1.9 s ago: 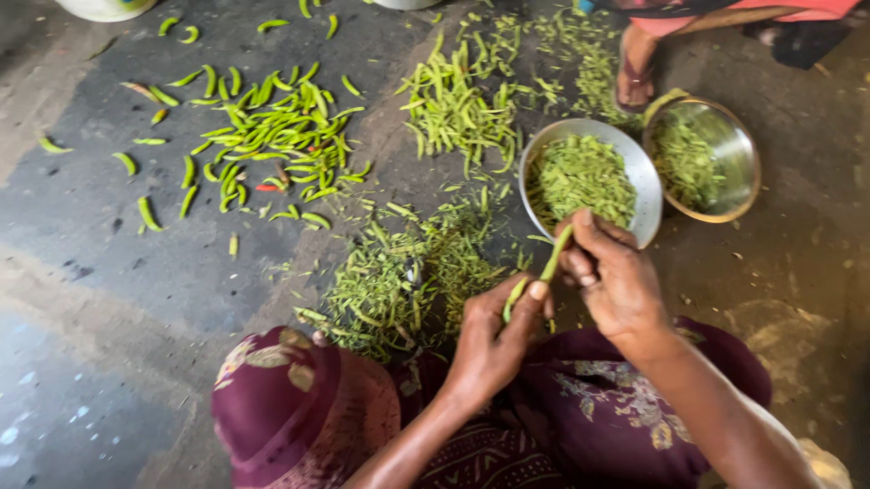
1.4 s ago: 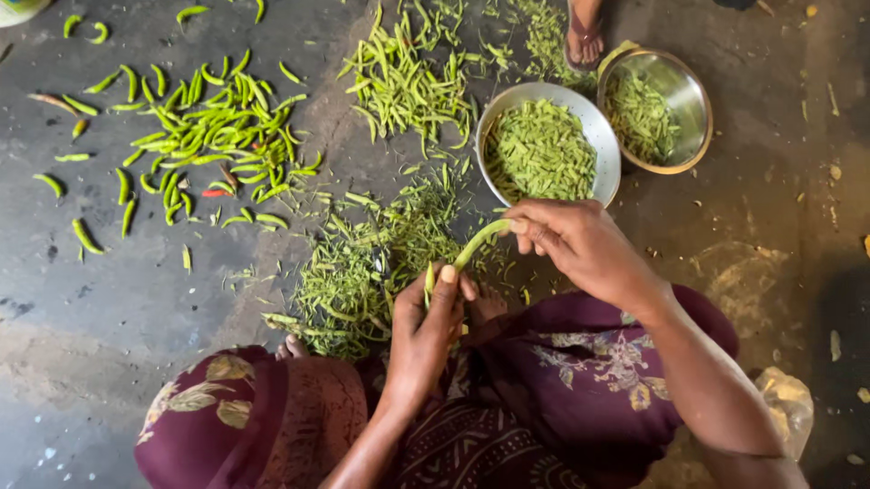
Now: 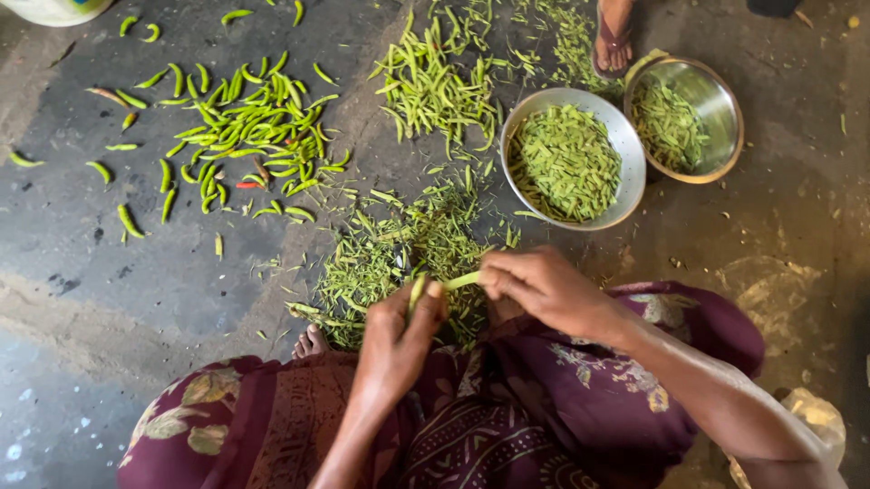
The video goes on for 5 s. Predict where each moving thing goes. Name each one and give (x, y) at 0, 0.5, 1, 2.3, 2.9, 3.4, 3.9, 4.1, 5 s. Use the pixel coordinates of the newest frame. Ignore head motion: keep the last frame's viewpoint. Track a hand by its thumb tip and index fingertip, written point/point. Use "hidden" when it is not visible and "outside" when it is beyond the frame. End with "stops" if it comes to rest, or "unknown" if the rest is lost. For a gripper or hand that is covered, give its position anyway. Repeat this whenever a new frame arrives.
green chili pepper: (416, 292) hidden hidden (448, 296) hidden hidden (457, 291) (439, 285) (417, 289)
green bean pod: (462, 281) (534, 291) (463, 299) (484, 273) (471, 298) (492, 309) hidden hidden hidden
left hand: (444, 289)/(449, 315) (519, 338)/(533, 325) (458, 305)/(460, 303) (476, 304)/(493, 319) (467, 309)/(470, 288) (520, 308)/(540, 329) (487, 291)/(485, 264) (477, 278)/(476, 266) (537, 348)/(535, 336)
right hand: (498, 279)/(497, 282) (551, 189)/(541, 222) (490, 301)/(485, 285) (779, 214)/(763, 229) (503, 301)/(487, 281) (545, 205)/(532, 209) (543, 210)/(518, 181) (493, 264)/(465, 231) (556, 206)/(547, 211)

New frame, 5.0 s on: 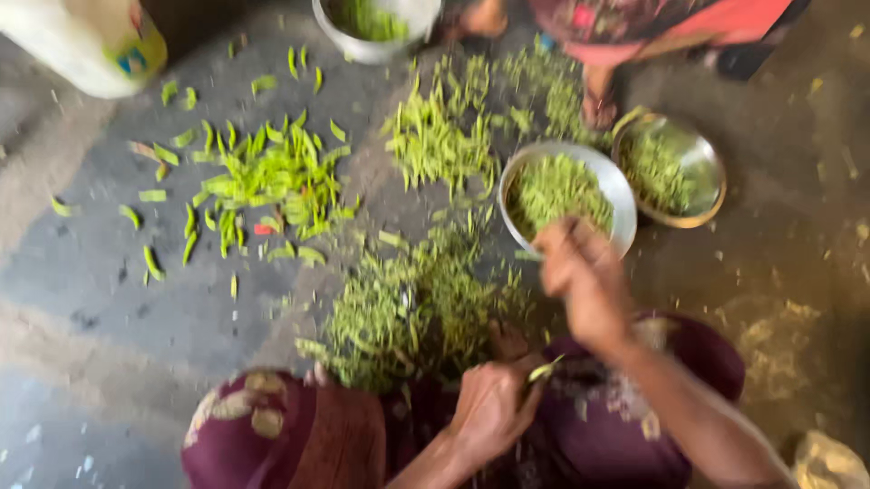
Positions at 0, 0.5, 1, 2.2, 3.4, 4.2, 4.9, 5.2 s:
handful of green bean pods: hidden (410, 329) (434, 324) (449, 330) hidden hidden hidden hidden
green chili pepper: (418, 311) (408, 312) (423, 298) (447, 304) (448, 313) (467, 318) hidden hidden
left hand: (537, 370)/(535, 359) (388, 277)/(432, 264) (392, 268)/(432, 224) (413, 274)/(450, 235) (485, 307)/(517, 305) (489, 324)/(507, 331) (486, 314)/(481, 295) (481, 310)/(469, 295)
right hand: (551, 232)/(543, 237) (737, 175)/(687, 116) (463, 342)/(462, 303) (606, 230)/(573, 153) (586, 216)/(727, 177) (493, 307)/(471, 276) (506, 306)/(497, 288) (500, 312)/(487, 291)

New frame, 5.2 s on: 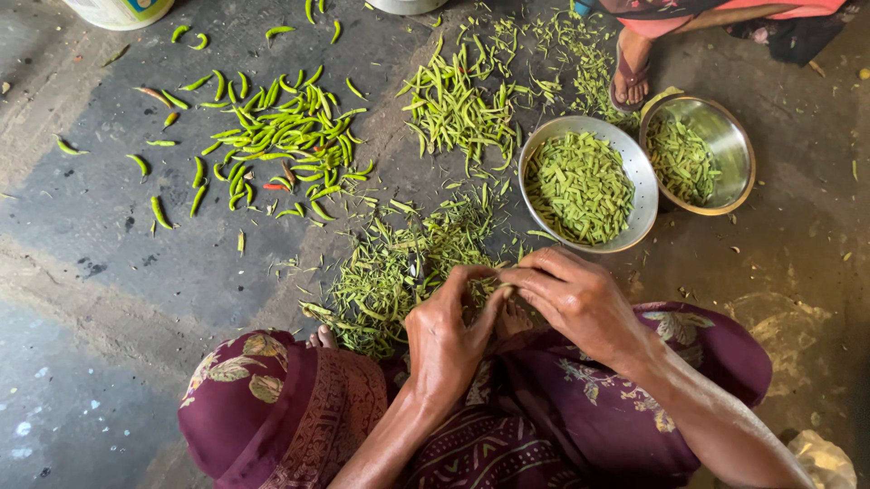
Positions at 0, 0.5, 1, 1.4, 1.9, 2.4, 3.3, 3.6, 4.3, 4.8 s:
green bean pod: hidden (502, 297) (835, 51) (671, 172) (534, 273) (500, 278) (523, 300) (531, 308) hidden hidden
left hand: (499, 291)/(487, 276) (492, 296)/(489, 296) (367, 245)/(383, 234) (408, 250)/(423, 233) (492, 281)/(503, 268) (486, 290)/(485, 281) (494, 297)/(493, 291) (519, 295)/(537, 308) (457, 262)/(503, 237) (508, 289)/(510, 279)
right hand: (518, 295)/(505, 273) (511, 297)/(512, 285) (779, 89)/(749, 78) (733, 219)/(721, 235) (581, 271)/(573, 263) (524, 281)/(514, 264) (520, 288)/(508, 270) (553, 262)/(550, 260) (494, 318)/(497, 303) (561, 245)/(565, 237)

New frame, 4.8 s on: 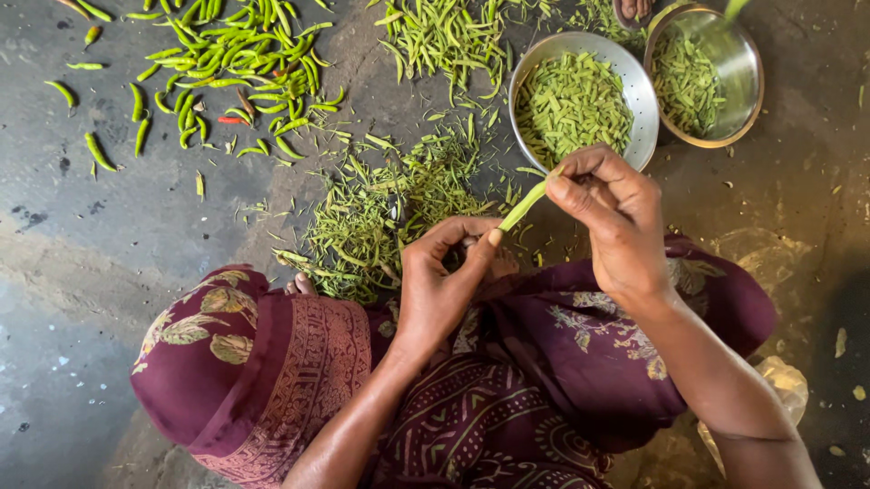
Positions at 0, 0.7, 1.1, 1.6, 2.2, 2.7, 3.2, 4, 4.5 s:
green bean pod: (523, 206) (519, 233) (528, 198) (500, 217) (491, 270) (518, 230) (527, 226) hidden hidden
left hand: (492, 234)/(495, 223) (498, 248)/(503, 254) (501, 238)/(492, 205) (478, 235)/(482, 210) (524, 276)/(542, 265) (497, 247)/(489, 248) (497, 240)/(509, 241) (493, 226)/(486, 215) (388, 181)/(438, 166)
right hand: (555, 182)/(560, 173) (547, 184)/(542, 179) (558, 185)/(556, 175) (516, 215)/(510, 204) (593, 156)/(587, 157) (518, 244)/(509, 223) (556, 198)/(553, 186) (511, 237)/(508, 237) (650, 143)/(672, 92)

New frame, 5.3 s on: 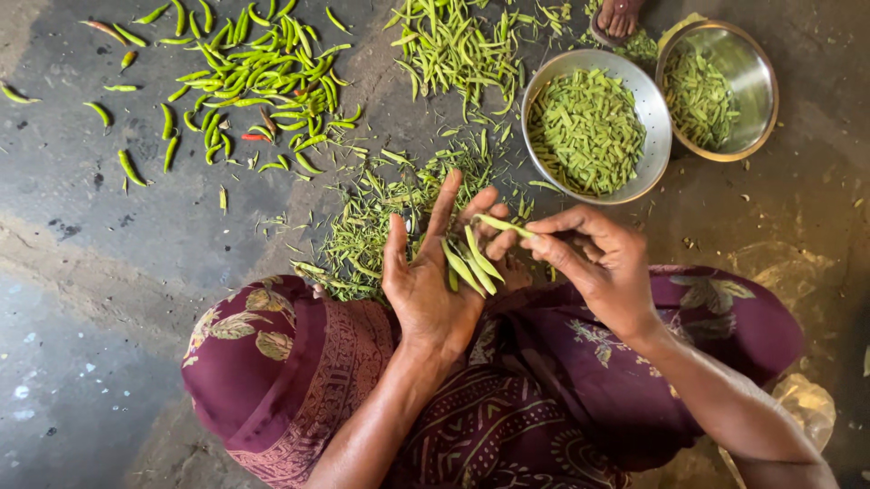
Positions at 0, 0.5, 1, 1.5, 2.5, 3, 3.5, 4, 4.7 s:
handful of green bean pods: (470, 265) hidden hidden hidden hidden hidden hidden (448, 263) (481, 294)
green bean pod: (507, 227) (529, 230) (527, 215) (520, 221) (529, 247) (520, 254) (587, 316) hidden hidden
left hand: (391, 217)/(457, 176) (495, 246)/(503, 228) (489, 234)/(488, 224) (490, 241)/(485, 234) (514, 264)/(510, 246) (516, 263)/(516, 264) (569, 308)/(575, 306) (428, 221)/(439, 186) (473, 230)/(519, 227)
right hand: (546, 242)/(541, 230) (565, 233)/(554, 219) (772, 163)/(693, 90) (568, 252)/(652, 203) (545, 241)/(549, 229) (532, 256)/(529, 241) (682, 146)/(688, 141) (494, 304)/(479, 275) (537, 248)/(527, 237)

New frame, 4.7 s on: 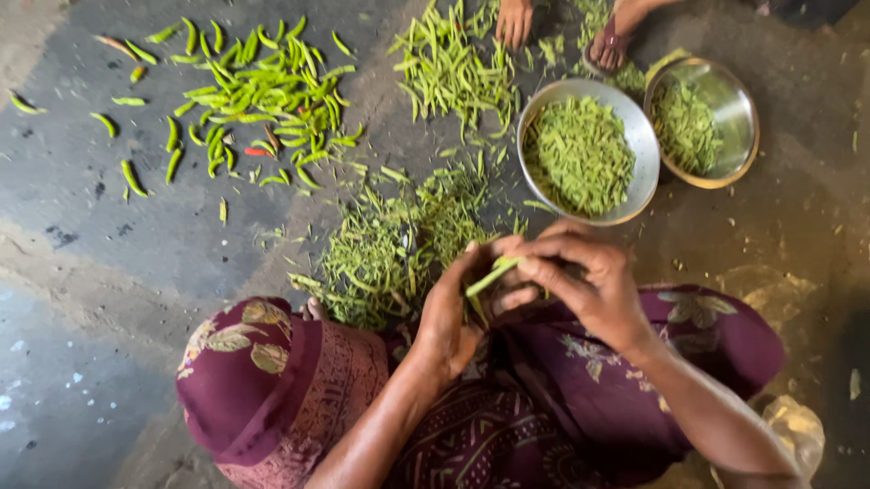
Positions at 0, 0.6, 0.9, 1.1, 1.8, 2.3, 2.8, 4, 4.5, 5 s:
green bean pod: (492, 276) (533, 236) (530, 251) (528, 244) (516, 274) (512, 257) hidden (533, 248) (521, 259) (556, 274)
left hand: (470, 245)/(514, 243) (494, 266)/(493, 247) (495, 264)/(488, 253) (488, 268)/(483, 258) (504, 279)/(500, 269) (478, 276)/(475, 271) (494, 291)/(485, 279) (505, 272)/(499, 258) (499, 265)/(495, 256) (527, 288)/(525, 285)
right hand: (532, 263)/(523, 252) (574, 223)/(566, 211) (574, 230)/(600, 184) (801, 187)/(723, 106) (526, 277)/(524, 262) (816, 188)/(737, 127) (523, 270)/(512, 230) (541, 251)/(544, 226) (534, 254)/(532, 240) (600, 209)/(589, 217)

